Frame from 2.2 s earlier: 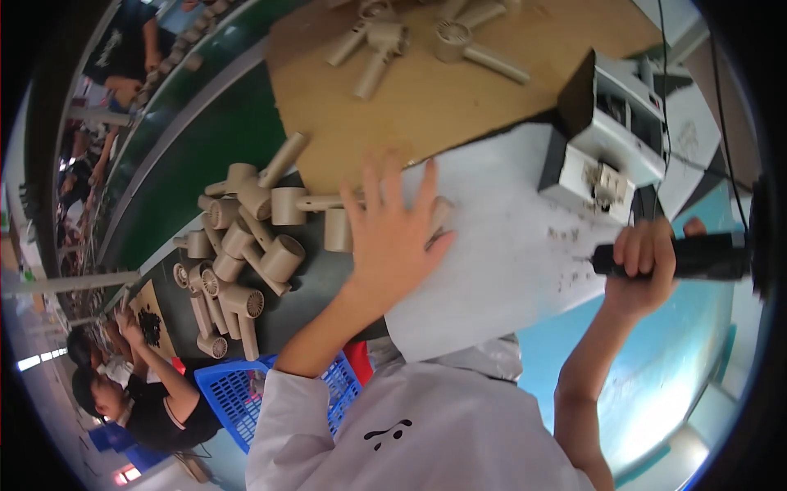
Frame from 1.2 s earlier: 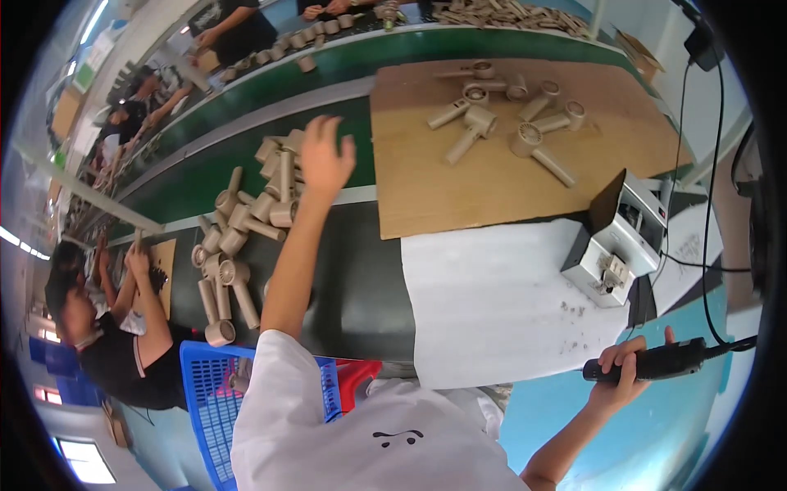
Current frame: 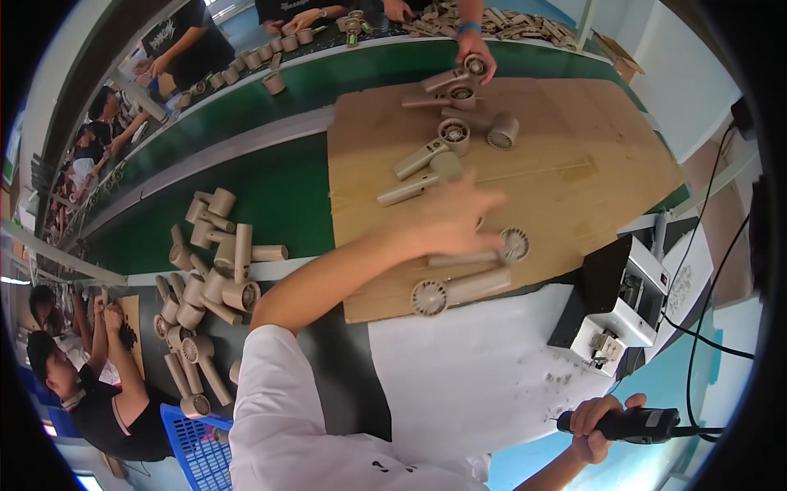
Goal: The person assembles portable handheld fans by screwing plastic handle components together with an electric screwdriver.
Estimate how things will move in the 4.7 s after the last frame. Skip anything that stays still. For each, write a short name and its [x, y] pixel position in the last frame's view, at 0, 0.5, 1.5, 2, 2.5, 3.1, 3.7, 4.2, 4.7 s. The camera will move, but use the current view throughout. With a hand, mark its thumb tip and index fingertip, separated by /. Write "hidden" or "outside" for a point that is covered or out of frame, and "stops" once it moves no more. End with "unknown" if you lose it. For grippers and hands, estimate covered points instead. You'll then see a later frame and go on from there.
black electric screwdriver: [621, 425] [619, 427] [679, 360] [668, 349] [615, 429] [591, 431] [663, 368] [662, 343] [590, 427]
beige handheld fan: [455, 292] [455, 292] [462, 380] [478, 395] [469, 407] [463, 405] [468, 400] [461, 398] [460, 398]
beige handheld fan: [489, 250] [475, 323] stops
beige handheld fan: [457, 221] [421, 278] stops
left hand: [492, 223]/[494, 190] [487, 127]/[473, 113] [468, 367]/[479, 343] [489, 397]/[487, 376] [501, 411]/[495, 391] [502, 420]/[494, 394] [493, 414]/[493, 392] stops
right hand: [596, 435]/[632, 394] [595, 430]/[630, 389] [664, 336]/[694, 320] [643, 326]/[676, 306] [633, 418]/[673, 387] [596, 420]/[640, 389] [654, 341]/[689, 330] [646, 328]/[675, 313] [609, 425]/[644, 393]

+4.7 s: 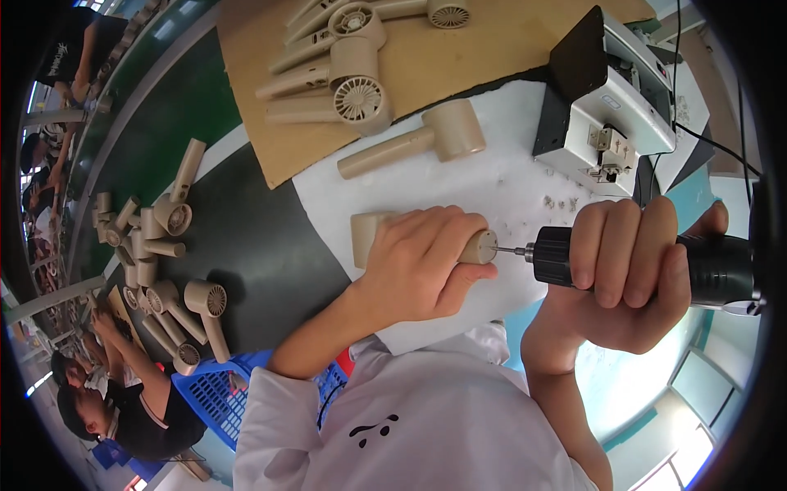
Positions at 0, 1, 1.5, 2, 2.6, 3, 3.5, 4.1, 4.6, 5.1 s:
black electric screwdriver: [646, 264] [683, 164] [636, 244] [626, 248] [676, 223] [620, 241] hidden hidden hidden [673, 240]
beige handheld fan: [422, 243] [426, 226] [416, 244] [405, 244] [149, 141] [113, 190] stops
beige handheld fan: [178, 194] [178, 194] [178, 194] [178, 194] [178, 194] [190, 175] [192, 235] stops
left hand: [485, 263]/[478, 229] [476, 260]/[461, 228] [482, 267]/[466, 233] [487, 262]/[471, 232] [230, 85]/[224, 89] [209, 164]/[184, 153] [185, 217]/[172, 218] [182, 260]/[171, 267] [172, 259]/[158, 260] [322, 63]/[313, 45]
right hand: [675, 260]/[723, 188] [669, 123]/[696, 119] [679, 224]/[702, 198] [645, 228]/[683, 183] [669, 199]/[683, 172] [667, 202]/[654, 247] [685, 219]/[658, 220] [663, 156]/[648, 183] [675, 196]/[649, 209] [648, 231]/[675, 182]

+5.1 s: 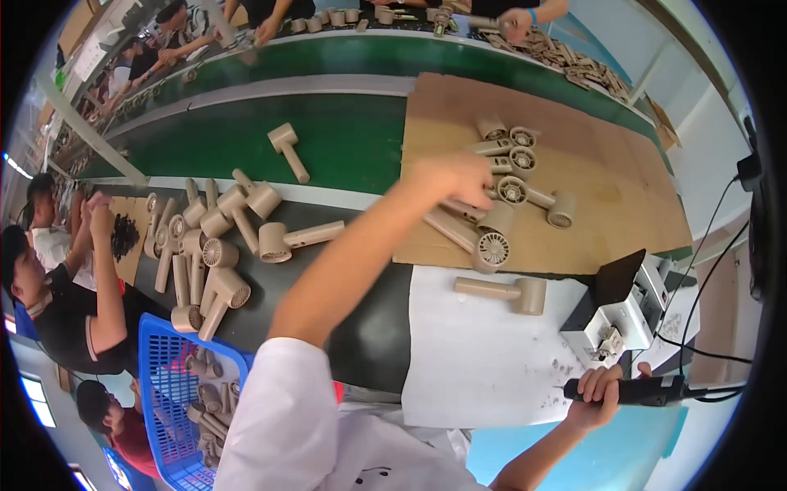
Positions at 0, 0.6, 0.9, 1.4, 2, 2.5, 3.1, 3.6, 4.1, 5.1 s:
black electric screwdriver: [630, 392] [629, 400] [629, 399] [667, 389] [669, 343] [638, 393] [595, 364] [661, 375] [663, 351] [625, 390]
beige handheld fan: [508, 292] [510, 294] [484, 294] [480, 306] [508, 315] [503, 333] [486, 332] [503, 325] [519, 326] [515, 325]
left hand: [480, 205]/[477, 186] [469, 301]/[471, 279] [480, 308]/[479, 285] [462, 323]/[458, 300] [482, 327]/[474, 306] [498, 357]/[504, 338] [499, 365]/[505, 345] stops
right hand: [615, 384]/[641, 360] [615, 393]/[641, 372] [616, 392]/[641, 371] [657, 373]/[682, 361] [643, 328]/[666, 314] [657, 388]/[670, 367] [611, 364]/[629, 345] [661, 355]/[684, 352] [648, 328]/[667, 326] [641, 382]/[668, 361]

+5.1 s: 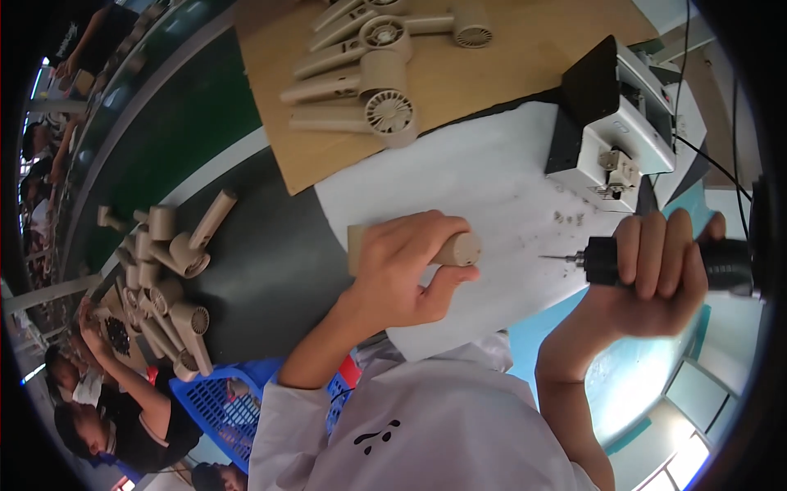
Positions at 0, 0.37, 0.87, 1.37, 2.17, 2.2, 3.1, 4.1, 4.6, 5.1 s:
black electric screwdriver: [670, 264] [624, 268] [661, 245] [710, 218] [693, 189] [694, 188] [629, 268] [697, 173] [665, 270] [620, 241]
beige handheld fan: [413, 250] [414, 252] [278, 172] [113, 177] stops
beige handheld fan: [365, 118] [365, 118] [365, 118] [365, 118] [404, 182] [407, 184] [422, 244] [449, 221] [418, 240] [403, 223]
left hand: [473, 264]/[462, 235] [478, 269]/[464, 239] [357, 157]/[340, 142] [286, 132]/[293, 105] [419, 193]/[409, 156] [424, 192]/[414, 158] [470, 265]/[478, 237] [467, 241]/[458, 213] [470, 257]/[462, 226] [464, 247]/[466, 215]
right hand: [690, 248]/[722, 210] [639, 259]/[679, 215] [667, 233]/[701, 195] [691, 180]/[718, 176] [670, 156]/[697, 154] [669, 154]/[694, 153] [648, 257]/[688, 220] [661, 143]/[683, 139] [683, 262]/[719, 219] [640, 242]/[677, 196]

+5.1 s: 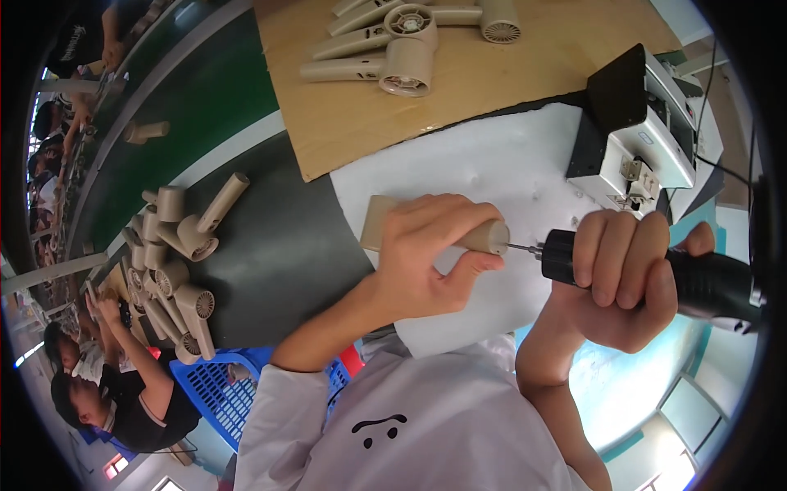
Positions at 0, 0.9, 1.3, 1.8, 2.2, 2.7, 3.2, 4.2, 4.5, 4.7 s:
black electric screwdriver: [646, 273] [663, 268] [667, 274] [672, 282] [717, 295] [722, 222] [713, 213] [668, 325] [721, 281] [718, 248]
beige handheld fan: [434, 230] [162, 216] [149, 115] [156, 135] stops
beige handheld fan: [381, 68] [381, 68] [381, 68] [385, 78] [326, 92] [456, 213] [446, 242] [461, 277] [455, 236] [458, 234]
left hand: [488, 255]/[494, 223] [347, 130]/[335, 125] [256, 99]/[257, 93] [340, 88]/[332, 68] [350, 106]/[331, 80] [475, 232]/[459, 196] [495, 260]/[491, 232] [518, 305]/[510, 292] [515, 270]/[511, 237] [511, 266]/[508, 228]
right hand: [664, 276]/[705, 237] [668, 260]/[653, 279] [659, 254]/[644, 276] [637, 274]/[663, 242] [708, 278]/[728, 265] [695, 187]/[719, 176] [696, 189]/[714, 181] [678, 337]/[722, 271] [718, 247]/[745, 251] [702, 207]/[733, 207]

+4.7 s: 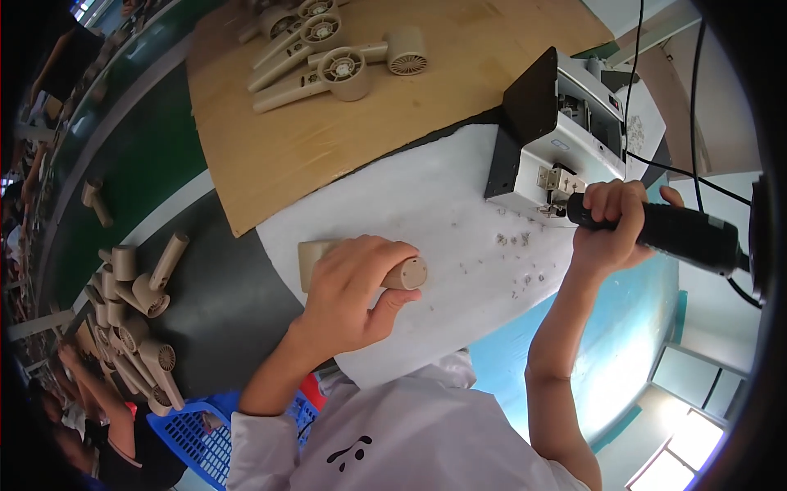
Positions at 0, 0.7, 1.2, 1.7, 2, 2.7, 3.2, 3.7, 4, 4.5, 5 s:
black electric screwdriver: [658, 227] [657, 208] [651, 203] [650, 189] [649, 174] [566, 297] [563, 301] [562, 296] [659, 217] [645, 183] [586, 297]
beige handheld fan: [363, 269] [360, 274] [360, 275] [361, 275] [357, 267] [365, 280] [372, 283] [374, 282] [340, 271] [345, 271] [371, 284]
right hand: [631, 191]/[669, 181] [629, 174]/[659, 158] [618, 175]/[650, 154] [616, 163]/[646, 143] [612, 157]/[634, 138] [600, 291]/[626, 261] [602, 296]/[621, 270] [595, 288]/[627, 262] [633, 183]/[668, 176] [613, 156]/[636, 151] [612, 284]/[644, 257]

